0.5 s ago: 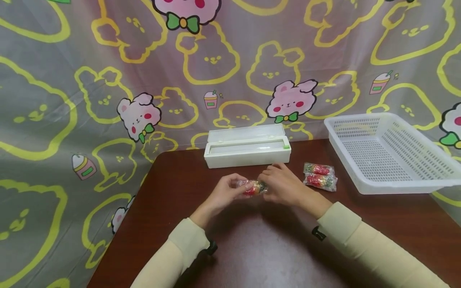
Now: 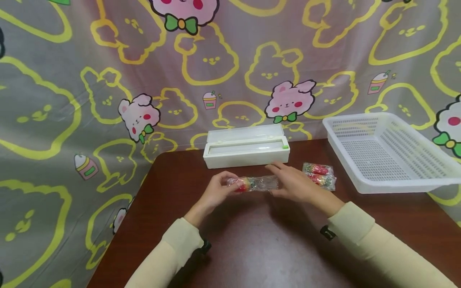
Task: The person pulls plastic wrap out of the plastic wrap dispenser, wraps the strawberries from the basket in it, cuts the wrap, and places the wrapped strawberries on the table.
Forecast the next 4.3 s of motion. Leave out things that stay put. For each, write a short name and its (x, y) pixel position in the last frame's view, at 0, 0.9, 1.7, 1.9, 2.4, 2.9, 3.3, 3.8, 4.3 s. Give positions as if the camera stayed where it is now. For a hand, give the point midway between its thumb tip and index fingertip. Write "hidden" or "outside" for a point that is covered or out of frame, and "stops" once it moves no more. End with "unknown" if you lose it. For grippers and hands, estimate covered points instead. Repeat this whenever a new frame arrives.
strawberries in clear plastic wrap: (246, 184) (251, 186) (253, 188) (253, 191) (253, 193) (253, 194) (254, 194) (257, 194) (260, 193)
left hand: (241, 182) (248, 184) (250, 183) (252, 188) (251, 189) (251, 195) (252, 195) (256, 195) (258, 194)
right hand: (267, 180) (257, 184) (255, 192) (255, 195) (255, 194) (256, 195) (257, 197) (260, 197) (262, 196)

